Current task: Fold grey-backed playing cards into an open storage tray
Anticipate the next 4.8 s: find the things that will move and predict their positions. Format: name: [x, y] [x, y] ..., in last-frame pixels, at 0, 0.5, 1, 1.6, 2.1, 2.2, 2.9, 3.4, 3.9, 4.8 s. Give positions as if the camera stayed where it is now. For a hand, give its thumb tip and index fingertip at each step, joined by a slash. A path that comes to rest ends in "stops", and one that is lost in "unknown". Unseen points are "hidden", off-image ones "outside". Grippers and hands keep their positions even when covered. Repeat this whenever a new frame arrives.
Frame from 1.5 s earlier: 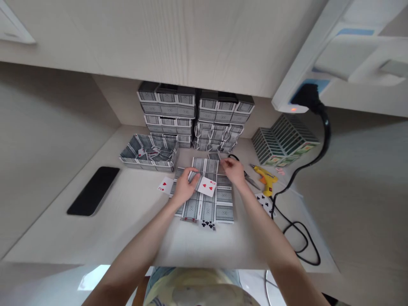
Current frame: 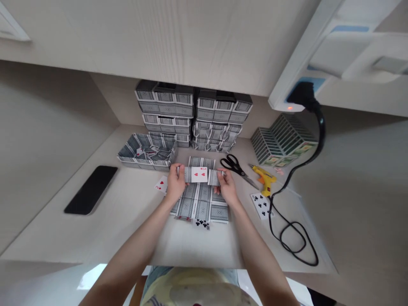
folded card piece with two of hearts: [196, 174] [200, 177] [200, 180] [200, 182] [198, 184] [198, 184] [199, 183] [199, 181] [198, 184] [199, 178]
folded grey-backed card piece: [214, 177] [218, 177] [217, 180] [215, 182] [209, 183] [208, 183] [208, 183] [210, 181] [208, 184] [211, 177]
left hand: [184, 167]/[183, 167] [193, 172]/[189, 172] [193, 173]/[189, 173] [193, 173]/[194, 175] [194, 174]/[196, 176] [195, 174]/[196, 176] [195, 174]/[196, 173] [196, 174]/[197, 176] [199, 178]/[198, 176] [192, 184]/[201, 173]
right hand: [218, 173]/[218, 171] [218, 173]/[221, 171] [217, 175]/[214, 174] [211, 178]/[211, 174] [207, 180]/[206, 177] [207, 180]/[205, 177] [208, 179]/[205, 177] [210, 179]/[208, 176] [208, 179]/[206, 178] [211, 179]/[214, 173]

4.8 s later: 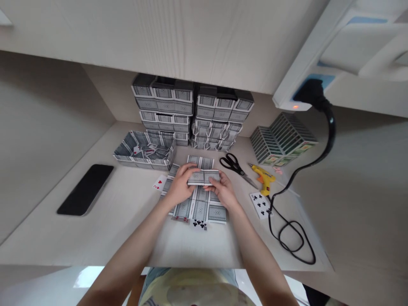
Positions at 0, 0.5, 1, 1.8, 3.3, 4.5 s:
folded card piece with two of hearts: [199, 178] [200, 183] [201, 184] [201, 183] [199, 178] [210, 186]
folded grey-backed card piece: [211, 177] [211, 182] [211, 183] [210, 182] [205, 176] [213, 186]
left hand: [192, 184]/[201, 172] [198, 188]/[201, 176] [200, 191]/[200, 181] [205, 194]/[204, 171] [199, 186]/[198, 171] [206, 194]/[214, 186]
right hand: [211, 179]/[214, 173] [207, 181]/[210, 179] [207, 182]/[209, 181] [212, 176]/[210, 179] [221, 173]/[214, 172] [214, 177]/[214, 180]

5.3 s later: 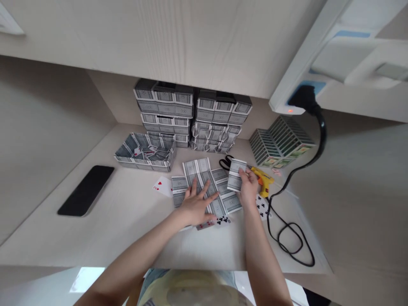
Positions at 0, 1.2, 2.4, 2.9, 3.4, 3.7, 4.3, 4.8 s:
cross-shaped sheet of grey-backed cards: [202, 190] [195, 197] stops
folded card piece with two of hearts: [236, 175] [237, 191] [233, 200] stops
folded grey-backed card piece: [238, 175] [239, 191] [235, 200] stops
left hand: [216, 222]/[219, 194] [218, 216]/[223, 198] [225, 215]/[227, 204] stops
right hand: [242, 171]/[242, 171] [241, 185]/[245, 176] [240, 196]/[241, 186] [240, 195]/[243, 186] [240, 195]/[243, 186] [240, 196]/[244, 187] [241, 196]/[243, 187] [239, 194]/[240, 185]

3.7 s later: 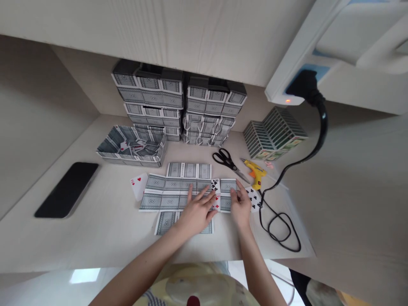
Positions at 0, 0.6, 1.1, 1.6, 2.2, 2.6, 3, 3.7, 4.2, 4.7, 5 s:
cross-shaped sheet of grey-backed cards: [186, 195] [186, 195] [186, 195] [185, 194] [184, 192] [185, 192] [185, 192] [184, 193] [191, 198] stops
folded card piece with two of hearts: [226, 196] [226, 196] [225, 195] [223, 194] [220, 193] [216, 192] [211, 193] [211, 193] [222, 194] stops
folded grey-backed card piece: [228, 196] [228, 196] [227, 195] [225, 194] [222, 193] [217, 192] [213, 193] [212, 193] [224, 194] stops
left hand: [218, 210]/[220, 199] [218, 210]/[220, 199] [217, 210]/[220, 198] [206, 200]/[212, 192] [204, 200]/[208, 188] [203, 200]/[208, 189] unknown
right hand: [233, 190]/[237, 181] [234, 190]/[236, 181] [232, 188]/[233, 179] [230, 188]/[232, 177] [225, 187]/[227, 177] [220, 187]/[221, 175] [219, 190]/[214, 176] [214, 191]/[216, 173] [223, 190]/[224, 174] [223, 181]/[222, 175] [220, 186]/[221, 179]

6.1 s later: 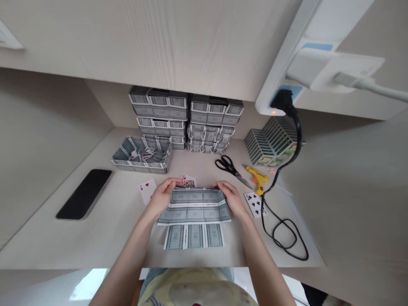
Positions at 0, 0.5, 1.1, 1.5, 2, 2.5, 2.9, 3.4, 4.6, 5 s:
cross-shaped sheet of grey-backed cards: [195, 206] [196, 210] [197, 210] [197, 210] [187, 215] stops
red face card: [191, 183] [185, 182] [202, 175] [214, 171] [219, 172] [208, 172] [207, 173] [205, 175] [202, 175] [201, 175]
left hand: [178, 182]/[183, 183] [176, 185]/[181, 185] [176, 184]/[178, 187] [172, 201]/[165, 186] [182, 177]/[185, 175] [190, 175]/[191, 172] [190, 174]/[191, 171] [191, 173]/[192, 172] [193, 174]/[194, 171] [194, 174]/[195, 171]
right hand: [221, 183]/[215, 187] [190, 189]/[183, 174] [203, 172]/[205, 168] [220, 168]/[221, 169] [223, 174]/[225, 173] [213, 173]/[213, 173] [213, 176]/[210, 175] [211, 173]/[210, 178] [203, 172]/[204, 178] [202, 172]/[202, 177]

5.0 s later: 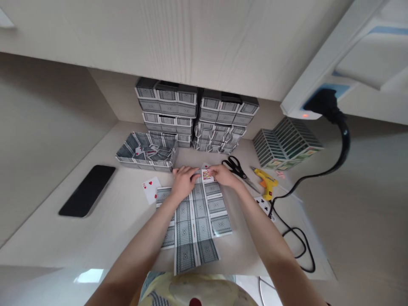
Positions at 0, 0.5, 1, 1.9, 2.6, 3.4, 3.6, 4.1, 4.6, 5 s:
cross-shaped sheet of grey-backed cards: [193, 218] [193, 218] [193, 219] [193, 219] [193, 220] [194, 221] [194, 219] [194, 224] [195, 218] [205, 215]
red face card: [208, 176] [206, 177] [199, 178] [199, 174] [203, 177] [204, 179] [204, 179] [205, 181] [197, 176] [190, 179]
left hand: [200, 175]/[201, 171] [200, 175]/[200, 172] [196, 172]/[199, 174] [202, 175]/[200, 174] [205, 176]/[201, 178] [204, 174]/[201, 180] [203, 174]/[201, 179] [196, 177]/[204, 169] [189, 175]/[194, 167] [187, 183]/[191, 171]
right hand: [208, 173]/[208, 178] [205, 180]/[204, 180] [196, 193]/[194, 178] [200, 182]/[204, 181] [202, 182]/[205, 182] [202, 180]/[206, 182] [202, 181]/[204, 182] [216, 189]/[224, 178] [211, 189]/[212, 183] [207, 183]/[205, 175]

